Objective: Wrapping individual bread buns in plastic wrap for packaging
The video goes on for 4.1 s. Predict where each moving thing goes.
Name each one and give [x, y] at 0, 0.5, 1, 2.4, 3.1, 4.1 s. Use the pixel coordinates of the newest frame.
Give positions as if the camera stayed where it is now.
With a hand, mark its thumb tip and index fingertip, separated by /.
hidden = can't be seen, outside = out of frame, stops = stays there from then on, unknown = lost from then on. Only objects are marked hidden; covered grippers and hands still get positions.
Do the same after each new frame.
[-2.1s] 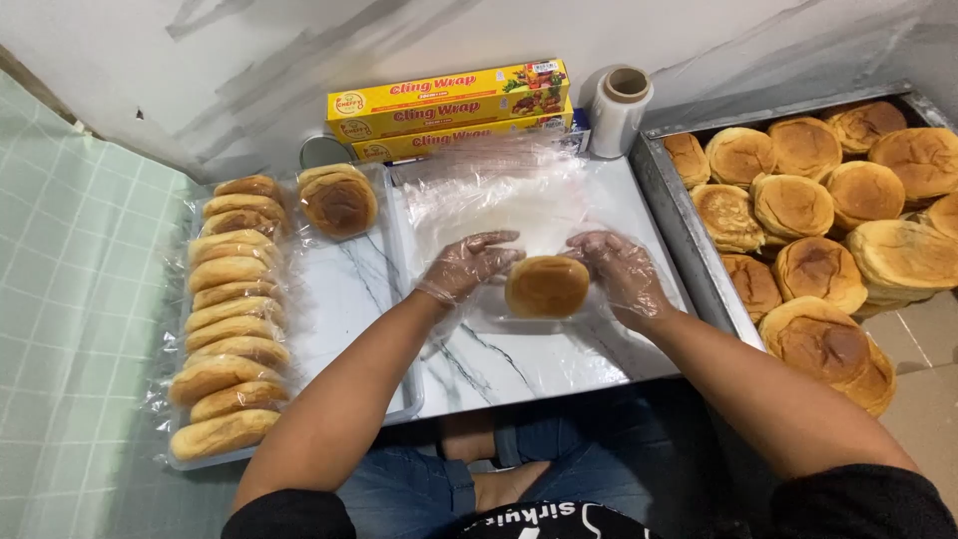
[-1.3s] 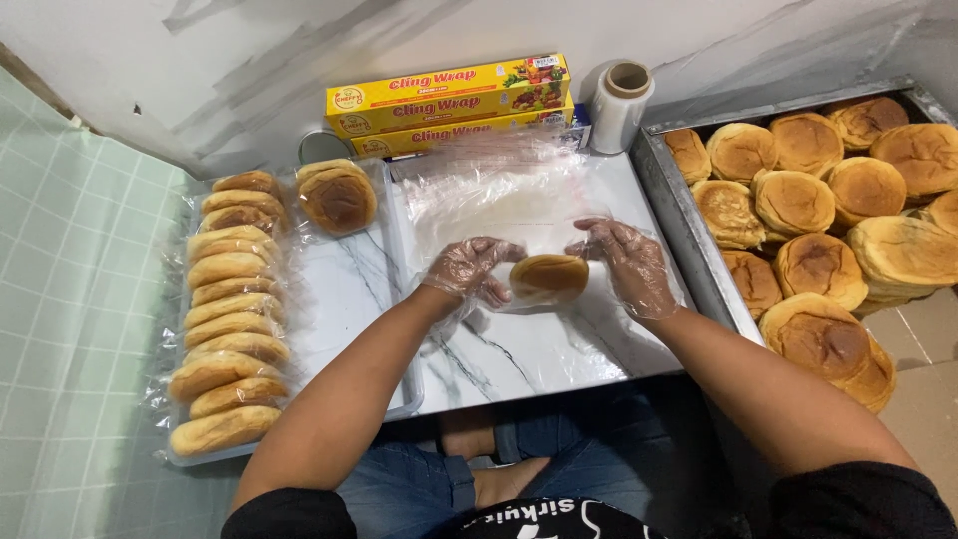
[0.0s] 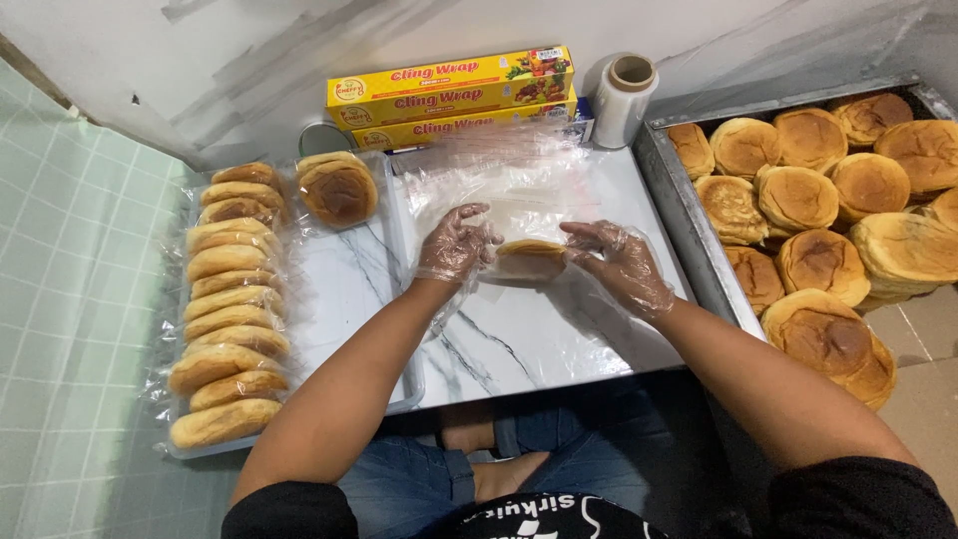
round golden bun: [530, 259] [532, 259] [533, 258] [543, 305] [532, 246] [529, 300]
clear plastic bag: [528, 260] [529, 261] [532, 261] [536, 311] [530, 252] [526, 305]
left hand: [489, 223]/[483, 207] [482, 234]/[502, 226] [504, 250]/[494, 237] [528, 311]/[536, 278] [524, 268]/[522, 223] [503, 251]/[523, 261]
right hand: [561, 254]/[559, 222] [559, 267]/[560, 226] [558, 269]/[570, 249] [560, 251]/[560, 257] [555, 271]/[554, 239] [555, 290]/[556, 253]

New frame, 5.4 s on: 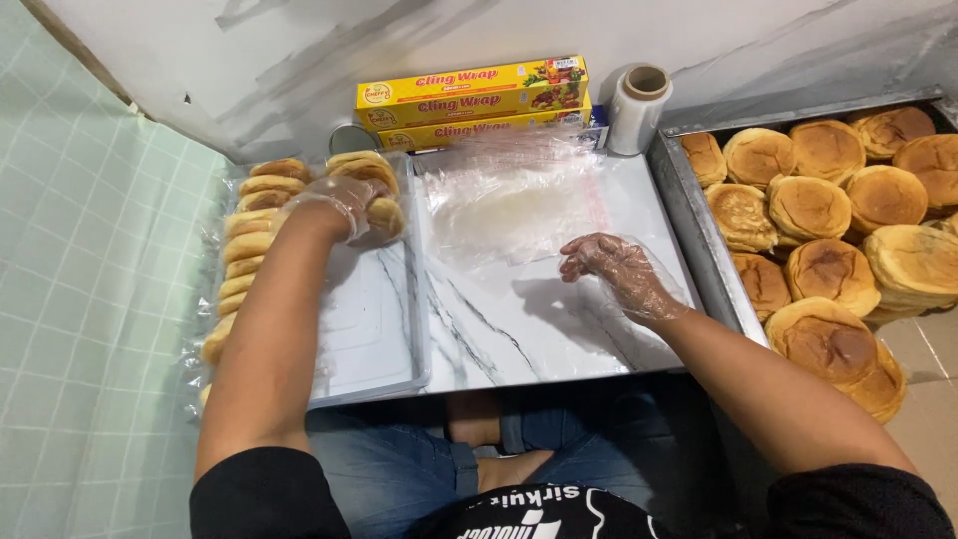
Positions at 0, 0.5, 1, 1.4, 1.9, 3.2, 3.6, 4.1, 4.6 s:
round golden bun: [377, 219] [370, 209] [365, 195] [363, 205] stops
clear plastic bag: [374, 222] [369, 212] [365, 198] [363, 208] stops
clear plastic bag: hidden hidden hidden hidden [515, 216] [542, 264] [539, 284] [544, 290] [555, 298]
left hand: [371, 224]/[386, 196] [378, 233]/[370, 222] [410, 220]/[394, 214] [507, 265]/[497, 225] [494, 242]/[493, 233] [521, 244]/[524, 238] [537, 262]/[549, 252] [536, 259]/[548, 247] [544, 300]/[562, 287]
right hand: [582, 244]/[565, 249] [578, 247]/[564, 251] [580, 239]/[569, 244] [583, 238]/[572, 242] [583, 231]/[566, 250] [555, 278]/[560, 243] [550, 285]/[554, 256] [554, 283]/[550, 249] [571, 287]/[558, 282]

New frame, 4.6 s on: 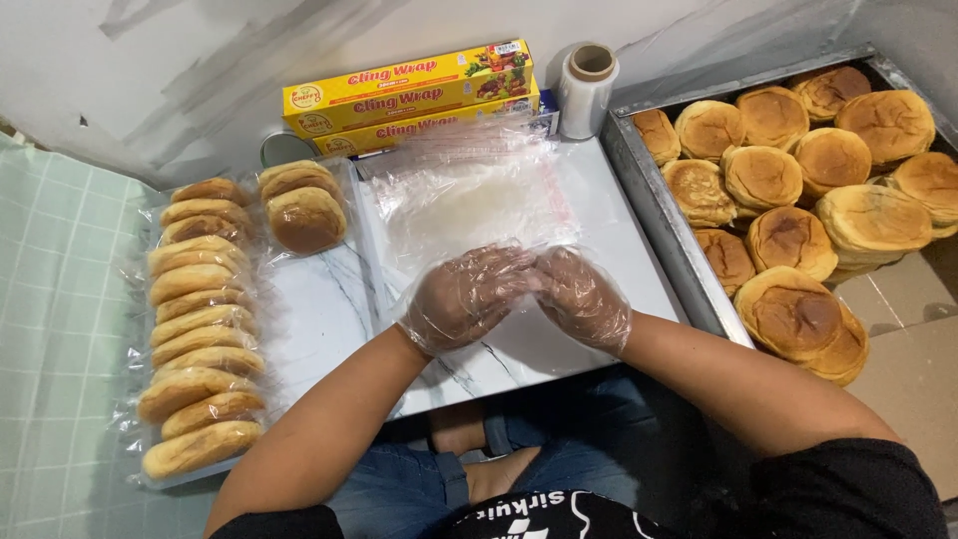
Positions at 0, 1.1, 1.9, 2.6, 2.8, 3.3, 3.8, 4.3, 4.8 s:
round bun with dark brown center: [789, 311] [789, 311] [789, 311] [786, 311] [783, 311] [781, 307] [569, 249] [527, 280] [535, 261]
clear plastic bag: [521, 299] [509, 291] [507, 258] [509, 232] [507, 233] [502, 234] [492, 243] [498, 236] [509, 260]
left hand: [510, 304]/[526, 289] [531, 307]/[557, 297] [481, 241]/[482, 209] [481, 256]/[486, 213] [479, 256]/[488, 214] [475, 252]/[483, 215] [475, 245]/[481, 210] [482, 248]/[486, 217] [487, 258]/[505, 223]
right hand: [536, 283]/[522, 281] [508, 300]/[492, 258] [509, 304]/[492, 284] [791, 314]/[828, 292] [784, 319]/[825, 319] [773, 312]/[817, 298] [575, 267]/[608, 237] [541, 292]/[565, 255] [554, 266]/[551, 246]

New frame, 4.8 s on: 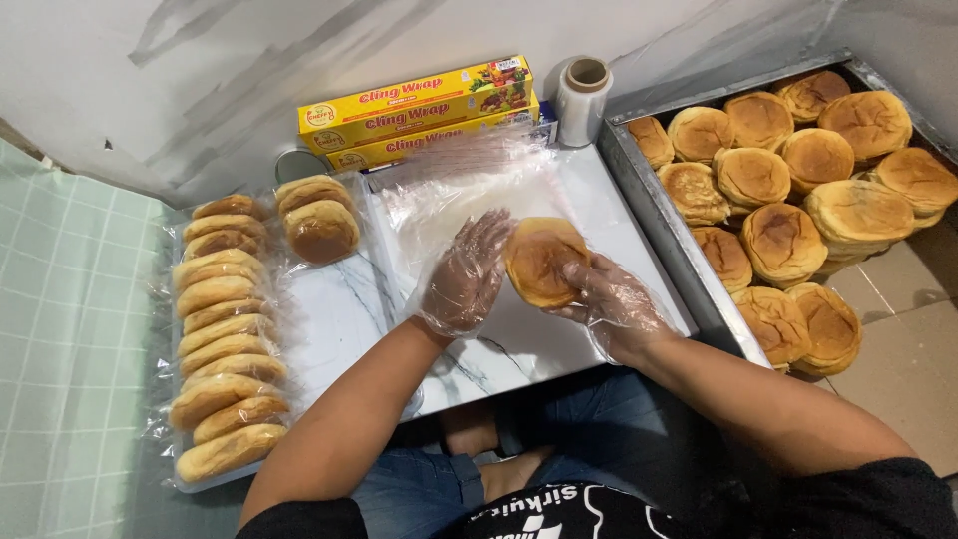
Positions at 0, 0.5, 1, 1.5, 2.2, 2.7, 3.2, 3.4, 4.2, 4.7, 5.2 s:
round bun with dark brown center: [546, 262] [533, 234] [543, 266] [530, 258] [512, 281] [486, 242] [527, 256] [543, 255] [525, 275] [519, 267] [525, 276]
clear plastic bag: [521, 262] [534, 281] [557, 285] [557, 280] [541, 293] [499, 247] [540, 239] [550, 232] [523, 270] [518, 265] [525, 275]
left hand: [500, 261]/[516, 227] [551, 362]/[580, 298] [481, 257]/[472, 216] [514, 287]/[517, 249] [515, 278]/[506, 245] [460, 225]/[467, 209] [500, 255]/[506, 224] [482, 236]/[490, 220] [480, 247]/[490, 243] [487, 254]/[479, 256] [486, 249]/[486, 273]
right hand: [564, 266]/[559, 248] [557, 277]/[552, 239] [563, 250]/[550, 229] [556, 251]/[546, 221] [551, 282]/[545, 249] [552, 300]/[543, 239] [558, 258]/[536, 252] [575, 227]/[553, 219] [552, 247]/[550, 242] [560, 246]/[558, 252] [565, 240]/[578, 257]

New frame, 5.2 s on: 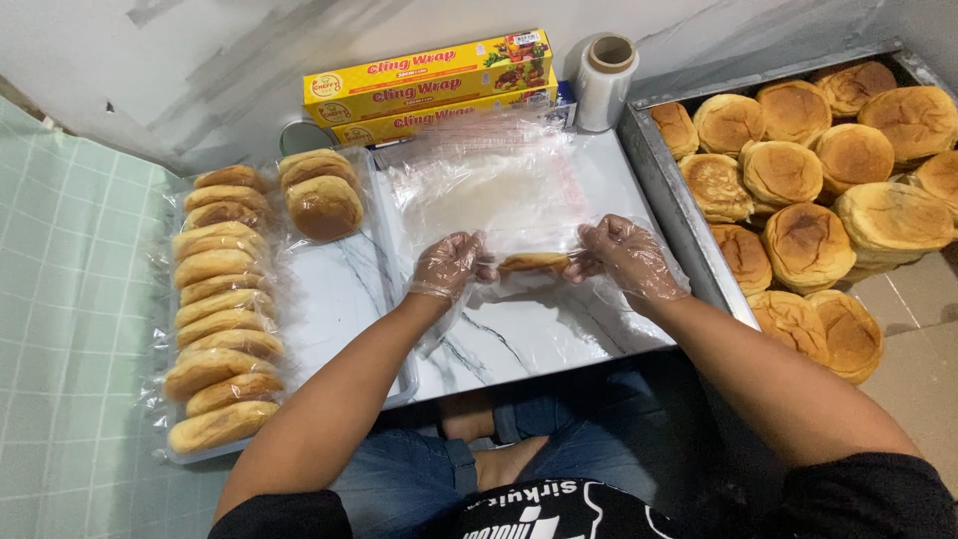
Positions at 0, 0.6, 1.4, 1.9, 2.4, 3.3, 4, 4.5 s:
round bun with dark brown center: [533, 265] [536, 273] [531, 272] [536, 272] [532, 283] [530, 283] [517, 270] [524, 283]
clear plastic bag: [533, 264] [534, 273] [528, 275] [529, 276] [527, 286] [534, 289] [516, 276] [524, 289]
left hand: [494, 234]/[494, 259] [495, 264]/[479, 269] [481, 260]/[499, 260] [504, 253]/[495, 259] [505, 267]/[485, 254] [463, 214]/[501, 221] [519, 289]/[510, 271] [528, 303]/[513, 292]
right hand: [577, 229]/[590, 248] [575, 253]/[579, 248] [562, 242]/[555, 241] [563, 252]/[563, 248] [564, 250]/[564, 267] [550, 289]/[543, 262] [521, 289]/[514, 259] [567, 239]/[563, 235]

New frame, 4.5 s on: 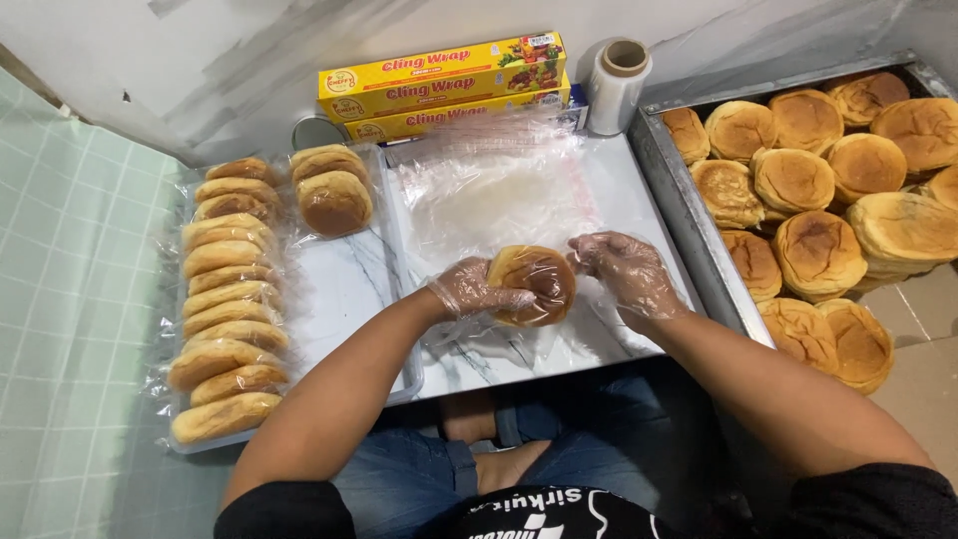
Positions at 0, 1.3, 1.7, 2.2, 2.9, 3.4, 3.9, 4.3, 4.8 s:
round bun with dark brown center: [531, 284] [501, 242] [301, 175] [344, 234] [337, 210] stops
clear plastic bag: [531, 290] [498, 245] [307, 169] [343, 237] [337, 213] stops
left hand: [536, 304]/[521, 293] [506, 269]/[500, 246] [322, 205]/[281, 207] [338, 237]/[323, 227] [367, 256]/[336, 245] [377, 258]/[348, 266] [478, 241]/[467, 229] [477, 237]/[469, 242] [453, 226]/[444, 234]
right hand: [576, 242]/[572, 238] [633, 195]/[627, 189] [616, 200]/[611, 194] [606, 210]/[602, 200] [595, 217]/[592, 207] [591, 223]/[587, 214] [576, 241]/[570, 229] [573, 247]/[566, 238] [566, 256]/[560, 248]

